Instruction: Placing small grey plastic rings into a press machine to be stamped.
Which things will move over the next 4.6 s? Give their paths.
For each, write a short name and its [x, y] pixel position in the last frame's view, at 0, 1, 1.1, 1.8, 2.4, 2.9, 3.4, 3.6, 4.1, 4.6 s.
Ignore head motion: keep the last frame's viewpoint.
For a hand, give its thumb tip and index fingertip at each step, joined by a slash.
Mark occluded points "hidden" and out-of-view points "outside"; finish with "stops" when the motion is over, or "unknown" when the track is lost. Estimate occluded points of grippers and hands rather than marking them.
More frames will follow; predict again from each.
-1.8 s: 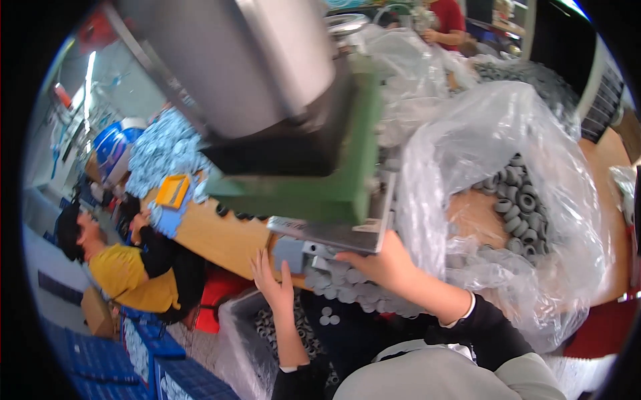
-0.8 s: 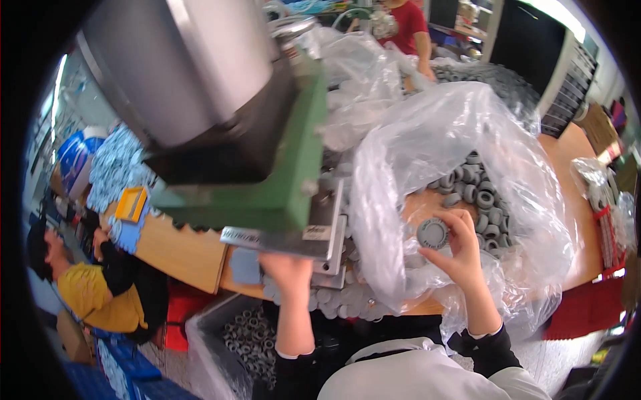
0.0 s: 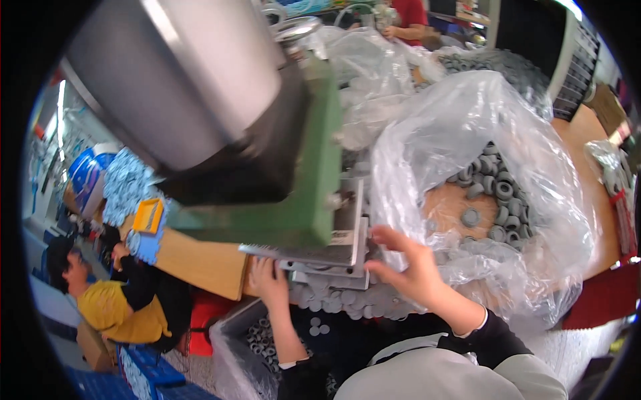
grey plastic ring: [470, 217] [372, 259] [364, 264] hidden hidden [308, 266] hidden hidden hidden hidden
grey plastic ring: hidden hidden hidden [497, 232] [480, 211] [355, 265] hidden hidden hidden [310, 270]
grey plastic ring: hidden hidden hidden hidden hidden hidden hidden [466, 178] [452, 183] [390, 254]
left hand: [277, 267]/[269, 257] [334, 248]/[314, 242] [336, 250]/[313, 243] [279, 272]/[275, 264] [332, 266]/[300, 249] [328, 257]/[298, 250] [281, 289]/[260, 280] [280, 274]/[271, 260] [296, 273]/[266, 257] [330, 259]/[303, 254]
right hand: [371, 265]/[379, 230] [380, 276]/[382, 228] [373, 278]/[374, 231] [412, 231]/[415, 206] [471, 223]/[478, 206] [363, 277]/[368, 237] [329, 272]/[327, 245] [390, 258]/[392, 227] [448, 192]/[452, 172] [402, 267]/[401, 226]

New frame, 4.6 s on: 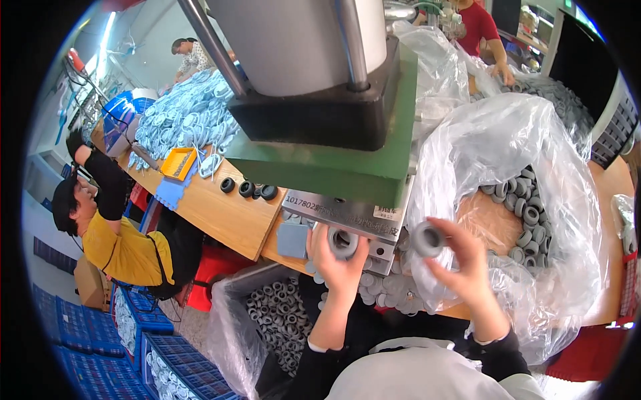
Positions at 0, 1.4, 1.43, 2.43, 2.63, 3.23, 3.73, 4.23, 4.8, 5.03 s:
grey plastic ring: hidden [481, 195] [481, 195] hidden hidden hidden hidden [278, 287] hidden hidden
grey plastic ring: hidden hidden hidden hidden hidden hidden [497, 212] [373, 240] [357, 240] [351, 240]
left hand: [361, 237]/[336, 225] [364, 283]/[349, 265] [358, 273]/[339, 255] [293, 275]/[272, 268] [302, 239]/[287, 228] [306, 242]/[288, 227] [368, 219]/[351, 202] [282, 279]/[254, 280] [306, 239]/[298, 224] [311, 238]/[301, 223]
right hand: [429, 258]/[437, 218] [469, 247]/[474, 229] [473, 242]/[479, 225] [371, 254]/[377, 223] [350, 240]/[355, 225] [476, 186]/[488, 168] [498, 213]/[491, 199] [370, 260]/[375, 226] [433, 230]/[441, 211] [473, 205]/[479, 186]

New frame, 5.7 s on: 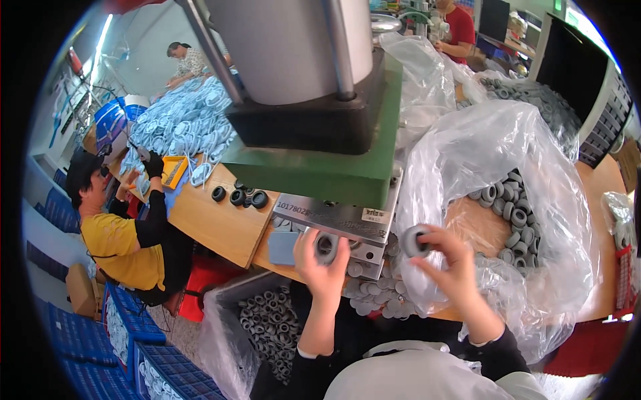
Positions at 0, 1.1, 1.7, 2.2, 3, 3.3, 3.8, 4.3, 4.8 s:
grey plastic ring: [417, 242] hidden [336, 246] hidden hidden hidden hidden hidden hidden
grey plastic ring: hidden [437, 218] [466, 229] [346, 238] [342, 240] [341, 241] hidden hidden hidden
grey plastic ring: hidden hidden hidden hidden [454, 211] [437, 232] hidden hidden hidden
grey plastic ring: hidden hidden hidden hidden hidden hidden hidden [440, 214] [454, 227]
left hand: [342, 244]/[323, 231] [300, 244]/[287, 233] [351, 240]/[331, 224] [282, 262]/[259, 252] [357, 246]/[331, 222] [358, 230]/[337, 217] [281, 260]/[257, 251] [297, 247]/[288, 234] [360, 224]/[337, 208]
right hand: [414, 261]/[423, 237] [429, 226]/[438, 207] [465, 234]/[470, 210] [349, 245]/[351, 226] [446, 219]/[458, 207] [431, 252]/[446, 217] [345, 247]/[349, 222] [436, 219]/[439, 207] [453, 242]/[468, 225]

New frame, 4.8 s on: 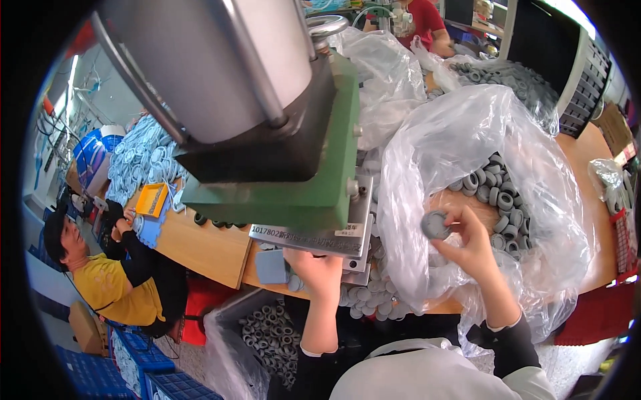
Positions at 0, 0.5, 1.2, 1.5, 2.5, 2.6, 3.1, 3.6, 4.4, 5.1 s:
grey plastic ring: hidden hidden [477, 183] [453, 215] hidden hidden [305, 273] [317, 255] hidden hidden
grey plastic ring: hidden hidden hidden hidden hidden hidden [470, 189] [393, 241] hidden hidden
left hand: [339, 236]/[313, 223] [263, 300]/[233, 303] [294, 267]/[275, 253] [345, 239]/[327, 224] [284, 257]/[273, 247] [280, 262]/[266, 251] [315, 259]/[284, 242] [334, 245]/[311, 237] [285, 261]/[281, 252] [277, 264]/[272, 254]
right hand: [436, 241]/[449, 222] [329, 258]/[328, 241] [455, 196]/[458, 185] [454, 228]/[463, 205] [417, 227]/[424, 209] [445, 203]/[453, 192] [464, 199]/[468, 187] [396, 267]/[396, 239] [575, 272]/[468, 277] [608, 310]/[549, 336]

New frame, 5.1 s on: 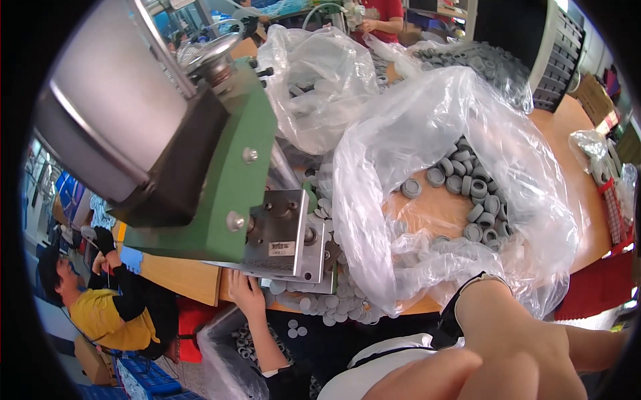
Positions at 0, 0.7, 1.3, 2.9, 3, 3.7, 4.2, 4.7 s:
grey plastic ring: hidden hidden hidden hidden hidden [460, 225] [299, 268] hidden
left hand: [250, 276]/[244, 267] [254, 269]/[248, 258] [283, 268]/[248, 248] [260, 275]/[252, 264] [252, 277]/[246, 267] [283, 243]/[265, 235] [244, 322]/[221, 330] [253, 268]/[242, 260]
right hand: [591, 341]/[478, 395] [586, 346]/[506, 384] unknown

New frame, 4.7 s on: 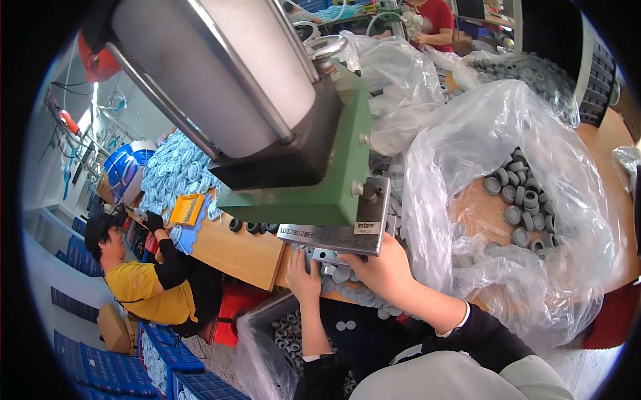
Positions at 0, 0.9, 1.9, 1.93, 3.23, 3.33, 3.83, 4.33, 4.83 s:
grey plastic ring: [513, 215] [513, 215] [513, 215] [513, 215] [513, 215] [513, 215] [505, 208] [362, 242] hidden
grey plastic ring: hidden hidden [517, 209] [520, 209] hidden hidden hidden [345, 271] hidden
left hand: [314, 258]/[303, 249] [354, 230]/[339, 224] [305, 266]/[297, 256] [302, 266]/[294, 257] [314, 272]/[303, 258] [310, 274]/[304, 260] [347, 270]/[311, 257] [368, 257]/[334, 251] [308, 274]/[288, 268]
right hand: [349, 256]/[350, 238] [504, 239]/[518, 222] [477, 229]/[493, 206] [497, 221]/[515, 201] [370, 264]/[372, 232] [421, 243]/[432, 213] [499, 220]/[511, 202] [417, 269]/[420, 233] [359, 257]/[359, 238]

